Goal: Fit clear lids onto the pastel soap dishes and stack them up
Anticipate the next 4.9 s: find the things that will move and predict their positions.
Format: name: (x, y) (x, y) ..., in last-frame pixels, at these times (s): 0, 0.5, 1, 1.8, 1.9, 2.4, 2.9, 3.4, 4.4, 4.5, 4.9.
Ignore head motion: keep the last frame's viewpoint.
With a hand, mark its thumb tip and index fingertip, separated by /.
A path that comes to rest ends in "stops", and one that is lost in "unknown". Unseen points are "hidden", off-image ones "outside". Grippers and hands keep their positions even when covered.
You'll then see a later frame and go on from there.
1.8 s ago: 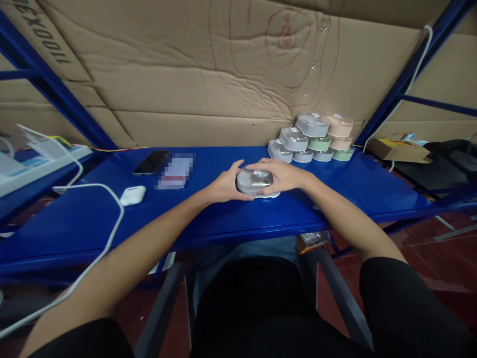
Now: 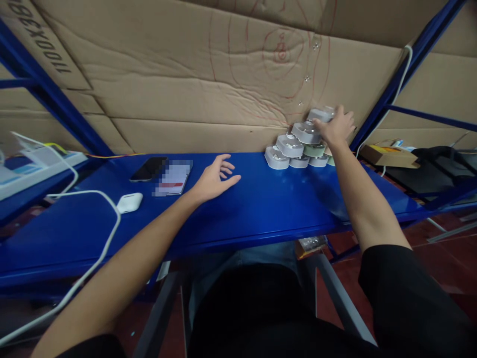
grey soap dish: (320, 117) (325, 118) (306, 117) (276, 117) (269, 117) (254, 117) (253, 116) (253, 110) (252, 190) (252, 190) (255, 192)
peach soap dish: (333, 133) (333, 133) (315, 134) (286, 135) (281, 135) (266, 133) stops
peach soap dish: (334, 148) (334, 148) (317, 149) (291, 151) (286, 149) (272, 151) stops
stack of pastel soap dishes: (302, 146) (302, 146) (280, 147) (259, 148) (253, 148) (240, 149) stops
clear plastic lid: hidden hidden hidden hidden hidden hidden hidden hidden (255, 185) (255, 185) (279, 165)
left hand: (239, 178)/(232, 158) (239, 181)/(233, 161) (239, 182)/(233, 163) (231, 179)/(224, 161) (229, 179)/(222, 161) (222, 176)/(209, 162) (246, 192)/(227, 195) (244, 185)/(229, 193) (251, 208)/(249, 173) (252, 209)/(249, 172) (250, 207)/(254, 191)
right hand: (315, 116)/(334, 110) (379, 131)/(358, 133) unknown

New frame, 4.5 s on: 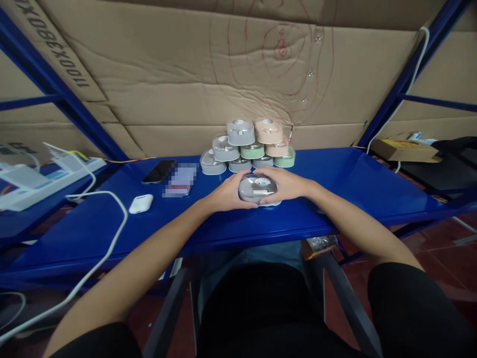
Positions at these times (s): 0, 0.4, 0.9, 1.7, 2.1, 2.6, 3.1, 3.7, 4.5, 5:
grey soap dish: (257, 189) (261, 192) (249, 175) (245, 181) (243, 177) (243, 179) (246, 179) (246, 179) (268, 194) (267, 193)
clear plastic lid: (259, 184) (284, 163) (286, 168) (288, 175) (288, 176) (288, 177) (288, 177) (288, 176) (285, 174) (284, 164)
cream soap dish base: hidden hidden (263, 198) (263, 198) (263, 198) (263, 198) (263, 198) (263, 198) (263, 198) (271, 207)
left hand: (257, 208)/(254, 171) (255, 206)/(259, 190) (246, 183)/(245, 177) (242, 192)/(240, 188) (242, 186)/(239, 181) (243, 193)/(241, 179) (243, 182)/(241, 174) (245, 194)/(244, 170) (264, 212)/(266, 184) (262, 212)/(259, 177)
right hand: (261, 206)/(248, 176) (277, 175)/(281, 169) unknown

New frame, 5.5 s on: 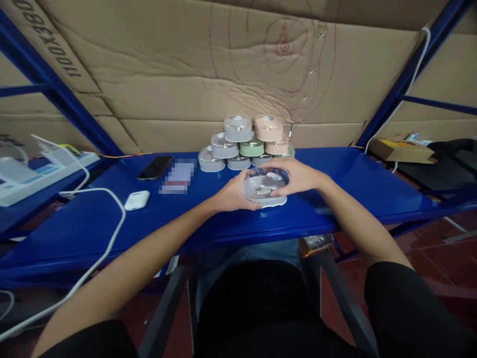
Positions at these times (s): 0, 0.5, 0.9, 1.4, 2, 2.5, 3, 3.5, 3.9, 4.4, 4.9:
grey soap dish: (265, 191) (263, 189) (262, 189) (262, 188) (262, 191) (268, 190) (321, 166) (305, 154) stops
peach soap dish: (269, 128) (269, 128) (269, 128) (269, 128) (269, 128) (269, 128) (269, 128) (269, 128) (269, 127) (280, 119) (256, 185)
left hand: (262, 208)/(258, 173) (263, 206)/(255, 163) (263, 207)/(253, 163) (262, 203)/(253, 163) (259, 210)/(255, 166) (257, 208)/(255, 167) (255, 202)/(252, 170) (255, 202)/(252, 171) (256, 201)/(253, 172) (256, 195)/(252, 167) (253, 194)/(247, 159)
right hand: (271, 198)/(256, 171) (265, 201)/(249, 174) (265, 200)/(247, 176) (263, 199)/(248, 174) (263, 203)/(247, 177) (271, 203)/(255, 177) (307, 162)/(322, 160) (307, 149)/(310, 143) (266, 132)/(281, 117) (273, 129)/(287, 112) (271, 197)/(253, 170)

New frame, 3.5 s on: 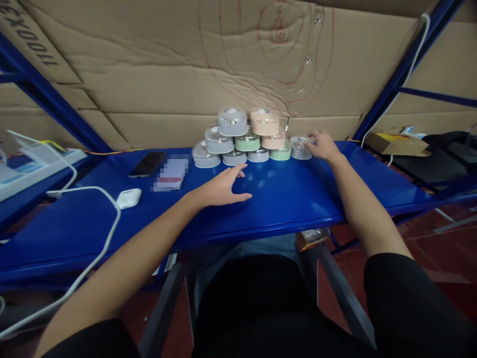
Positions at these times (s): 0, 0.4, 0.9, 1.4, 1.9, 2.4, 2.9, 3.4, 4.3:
peach soap dish: (265, 121) (265, 120) (275, 111) (252, 180) (255, 186) (255, 183) (239, 167) (236, 169) (236, 172)
clear plastic lid: hidden hidden hidden (254, 174) (257, 173) (280, 156) (279, 166) (274, 169) (279, 169)
left hand: (252, 197)/(248, 166) (252, 197)/(249, 168) (252, 191)/(248, 162) (250, 190)/(243, 154) (252, 201)/(248, 158) (251, 193)/(257, 186) (240, 173)/(235, 177) (238, 176)/(230, 178) (238, 181)/(230, 177)
right hand: (304, 143)/(306, 137) (262, 126)/(277, 110) (269, 123)/(283, 105) (267, 192)/(249, 166) (261, 187)/(250, 165) (271, 166)/(276, 163) (281, 184)/(275, 162) (265, 188)/(258, 175) (276, 175)/(275, 162)

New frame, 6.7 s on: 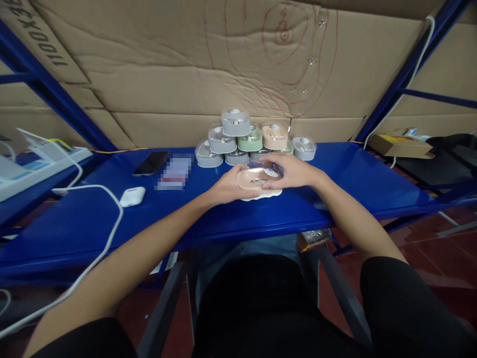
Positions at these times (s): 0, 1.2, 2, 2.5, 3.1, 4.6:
peach soap dish: (259, 182) (258, 185) (274, 185) (346, 164) (319, 146) (323, 147)
peach soap dish: (275, 136) (275, 136) (275, 136) (275, 136) (275, 136) (267, 160)
clear plastic lid: (262, 174) (259, 180) (275, 180) (346, 159) hidden hidden
left hand: (259, 196)/(252, 169) (258, 205)/(249, 163) (254, 199)/(252, 172) (255, 195)/(252, 175) (254, 196)/(252, 176) (251, 178)/(248, 158)
right hand: (263, 189)/(255, 165) (256, 195)/(246, 170) (277, 202)/(264, 173) (338, 160)/(351, 160) (326, 140)/(326, 142) (282, 161)/(269, 147)

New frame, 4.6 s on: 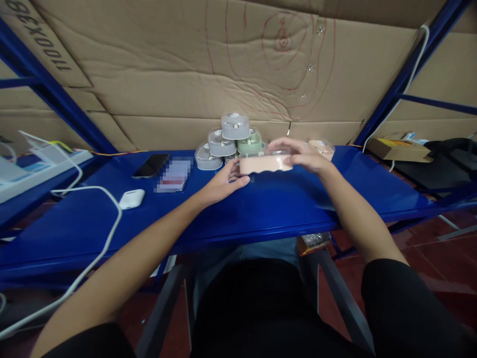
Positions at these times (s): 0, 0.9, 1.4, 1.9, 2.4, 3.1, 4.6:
peach soap dish: (266, 163) (255, 186) (249, 174) (238, 171) (253, 178) (259, 187) (257, 185)
clear plastic lid: (266, 156) (281, 159) (282, 164) (280, 170) (283, 169) (281, 170) (257, 180)
cream soap dish base: hidden hidden (256, 193) (256, 193) (256, 193) (262, 202) (266, 198)
left hand: (250, 181)/(247, 161) (254, 200)/(256, 185) (244, 178)/(242, 178) (237, 181)/(232, 177) (250, 192)/(250, 175) (249, 204)/(254, 170) (257, 200)/(249, 170)
right hand: (281, 164)/(268, 150) (274, 172)/(274, 161) (278, 175)/(280, 162) (283, 188)/(277, 167) (281, 184)/(279, 166) (281, 185)/(277, 168) (260, 199)/(246, 170)

